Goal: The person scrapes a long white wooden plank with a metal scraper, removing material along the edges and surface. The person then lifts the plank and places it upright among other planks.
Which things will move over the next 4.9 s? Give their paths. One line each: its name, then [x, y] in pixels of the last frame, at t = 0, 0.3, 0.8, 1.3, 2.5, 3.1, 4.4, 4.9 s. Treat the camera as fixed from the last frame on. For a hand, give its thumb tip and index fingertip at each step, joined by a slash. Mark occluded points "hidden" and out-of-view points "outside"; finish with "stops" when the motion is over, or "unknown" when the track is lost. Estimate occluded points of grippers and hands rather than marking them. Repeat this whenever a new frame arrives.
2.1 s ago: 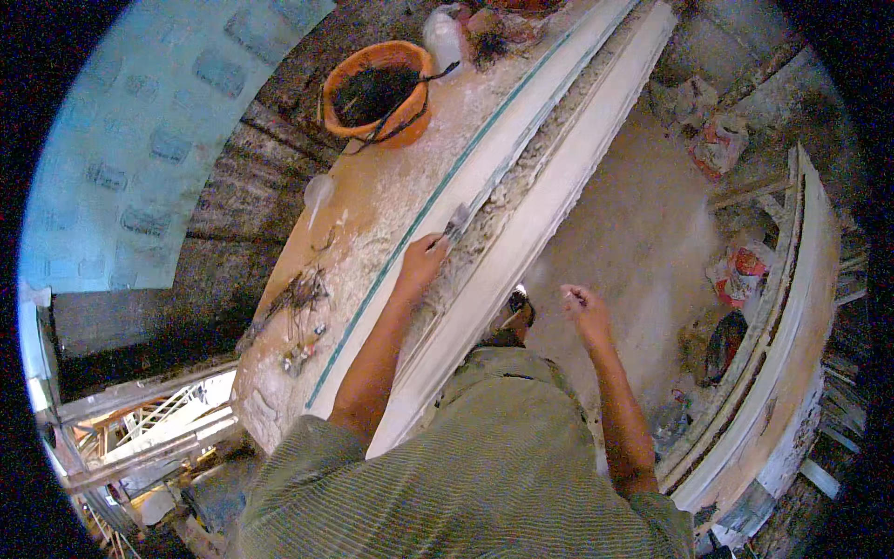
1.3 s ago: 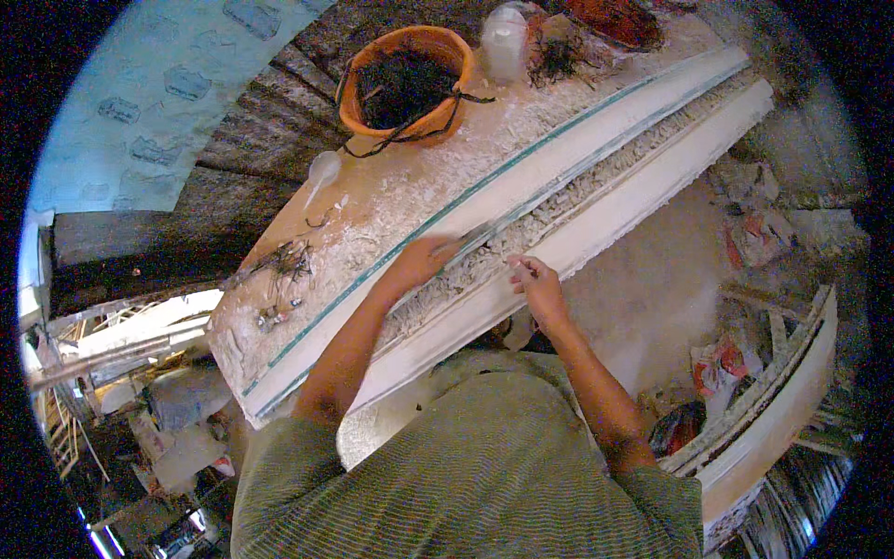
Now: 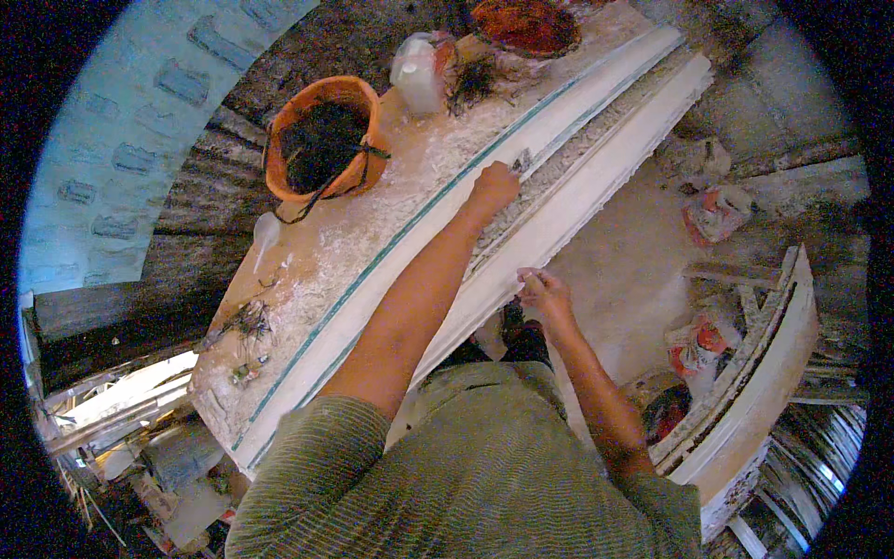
metal scraper: [520, 165] [452, 224] [569, 114] [539, 153] [584, 115] [667, 43] [668, 48] [676, 39]
left hand: [510, 177]/[503, 185] [445, 240]/[439, 243] [562, 124]/[550, 126] [535, 162]/[523, 156] [590, 122]/[576, 123] [667, 51]/[661, 53] [603, 134]/[586, 127] [634, 151]/[619, 151]
right hand: [528, 274]/[519, 275] [545, 251]/[537, 252] [603, 173]/[593, 175] [635, 194]/[625, 199] [655, 106]/[648, 112] [692, 73]/[685, 77] [674, 49]/[666, 48] [678, 40]/[673, 41]

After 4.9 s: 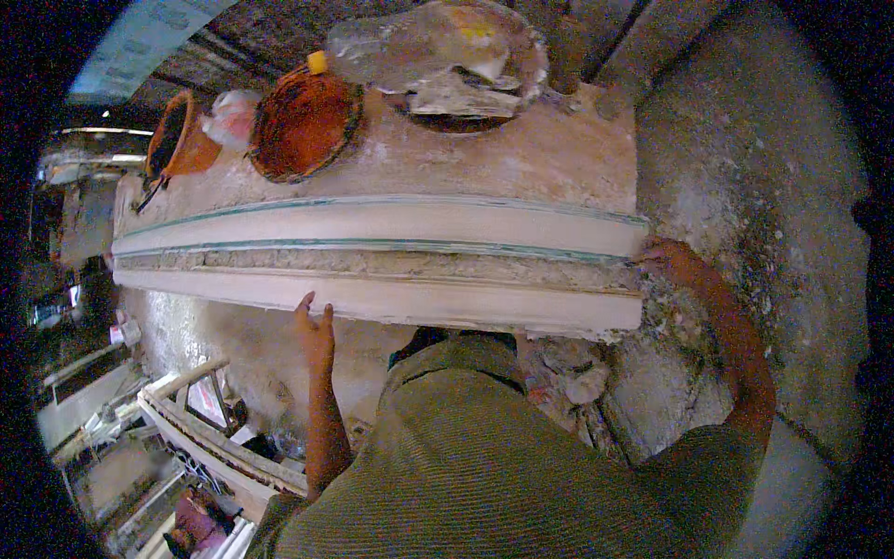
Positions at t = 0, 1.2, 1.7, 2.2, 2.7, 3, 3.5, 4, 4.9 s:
metal scraper: [636, 261] [325, 238] [401, 186] [347, 201] [254, 200] [316, 200] [306, 203] [339, 204] [378, 198]
left hand: [329, 308]/[313, 295] [293, 274]/[277, 259] [265, 298]/[254, 287] [250, 292]/[242, 281] [256, 224]/[266, 217] [303, 214]/[310, 202] [306, 215]/[319, 199] [325, 215]/[332, 204] [372, 209]/[373, 206]
right hand: [634, 266]/[629, 259] [333, 246]/[333, 236] [414, 195]/[419, 188] [354, 204]/[364, 196] [277, 250]/[279, 228] [439, 271]/[444, 264] [442, 293]/[451, 283] [445, 281]/[452, 271] [465, 301]/[468, 294]

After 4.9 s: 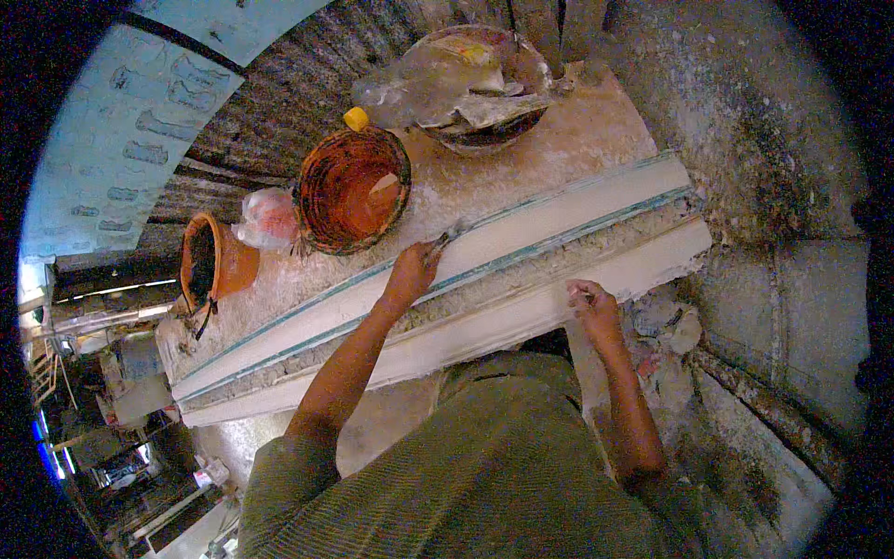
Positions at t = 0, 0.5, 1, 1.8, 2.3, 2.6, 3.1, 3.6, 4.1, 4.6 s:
metal scraper: [447, 238] [447, 239] [478, 223] [512, 213] [556, 195] [626, 168] [543, 205] [552, 200] [668, 157] [665, 157]
left hand: [448, 249]/[445, 248] [445, 252]/[442, 245] [472, 236]/[468, 231] [516, 224]/[509, 223] [552, 210]/[544, 206] [616, 185]/[608, 182] [535, 215]/[534, 206] [535, 217]/[535, 207] [647, 161]/[649, 160] [647, 168]/[643, 164]
right hand: [571, 292]/[569, 286] [592, 281]/[591, 273] [586, 277]/[585, 268] [636, 267]/[633, 260] [650, 250]/[646, 242] [654, 259]/[650, 252] [667, 263]/[663, 257] [657, 259]/[654, 251] [666, 274]/[662, 268] [670, 258]/[665, 252]

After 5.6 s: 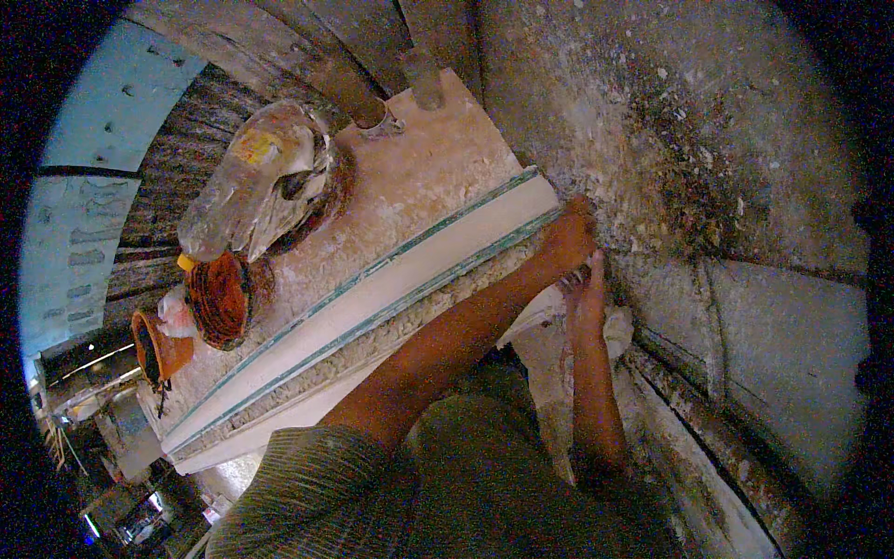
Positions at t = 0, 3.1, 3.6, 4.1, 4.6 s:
left hand: [589, 228]/[589, 211] outside [245, 525]/[243, 531] [213, 499]/[209, 503] [206, 490]/[202, 491]
right hand: [601, 257]/[585, 247] [240, 438]/[234, 434] stops

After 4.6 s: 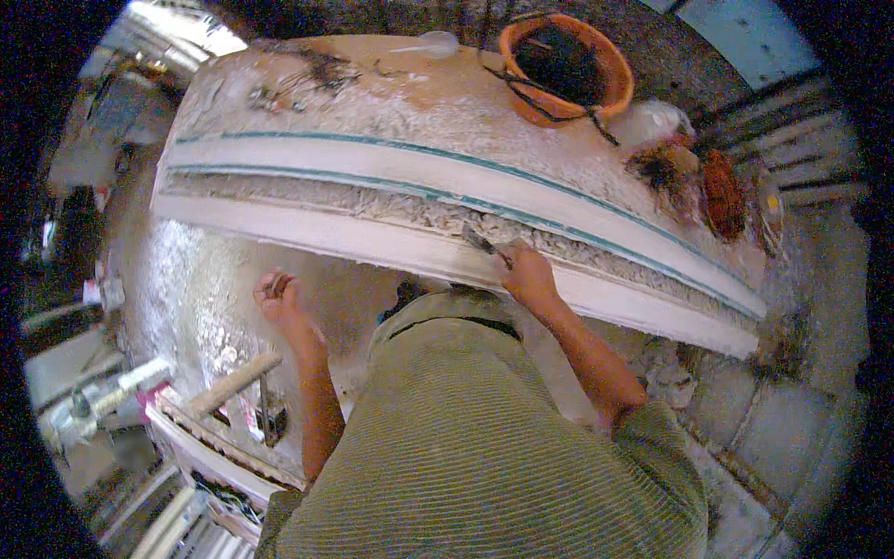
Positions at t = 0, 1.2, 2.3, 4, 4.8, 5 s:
metal scraper: [481, 242] [363, 222] [283, 241] [211, 231] [195, 237] [196, 234]
left hand: [296, 280]/[273, 274] [325, 303]/[309, 298] [274, 246]/[281, 236] [220, 234]/[225, 229] [247, 222]/[249, 217] [247, 226]/[249, 221]
right hand: [505, 262]/[508, 254] [398, 233]/[384, 221] [299, 244]/[292, 235] [215, 238]/[224, 231] [197, 250]/[205, 241] [197, 250]/[207, 243]

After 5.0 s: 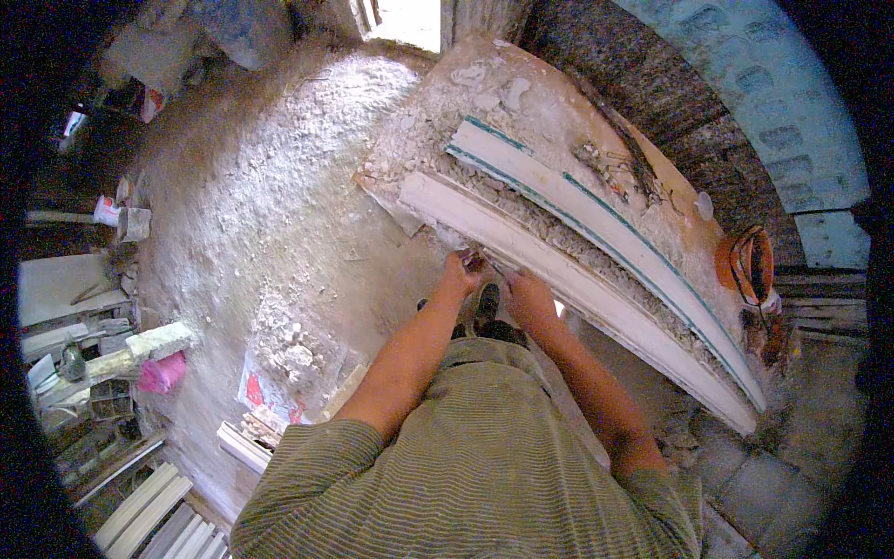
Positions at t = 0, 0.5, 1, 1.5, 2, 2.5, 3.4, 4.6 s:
metal scraper: [493, 266] [451, 232] [435, 218] [442, 229] [422, 194] [411, 185] [417, 182] [423, 154]
left hand: [461, 249]/[468, 247] [426, 238]/[432, 236] [402, 222]/[409, 218] [378, 220]/[384, 212] [248, 311]/[252, 310] [279, 347]/[292, 350] [312, 310]/[312, 309] [309, 316]/[311, 315]
right hand: [503, 290]/[509, 284] [469, 256]/[473, 247] [450, 236]/[457, 231] [454, 233]/[446, 222] [447, 203]/[444, 197] [437, 194]/[438, 191] [440, 180]/[442, 180] [427, 156]/[430, 152]

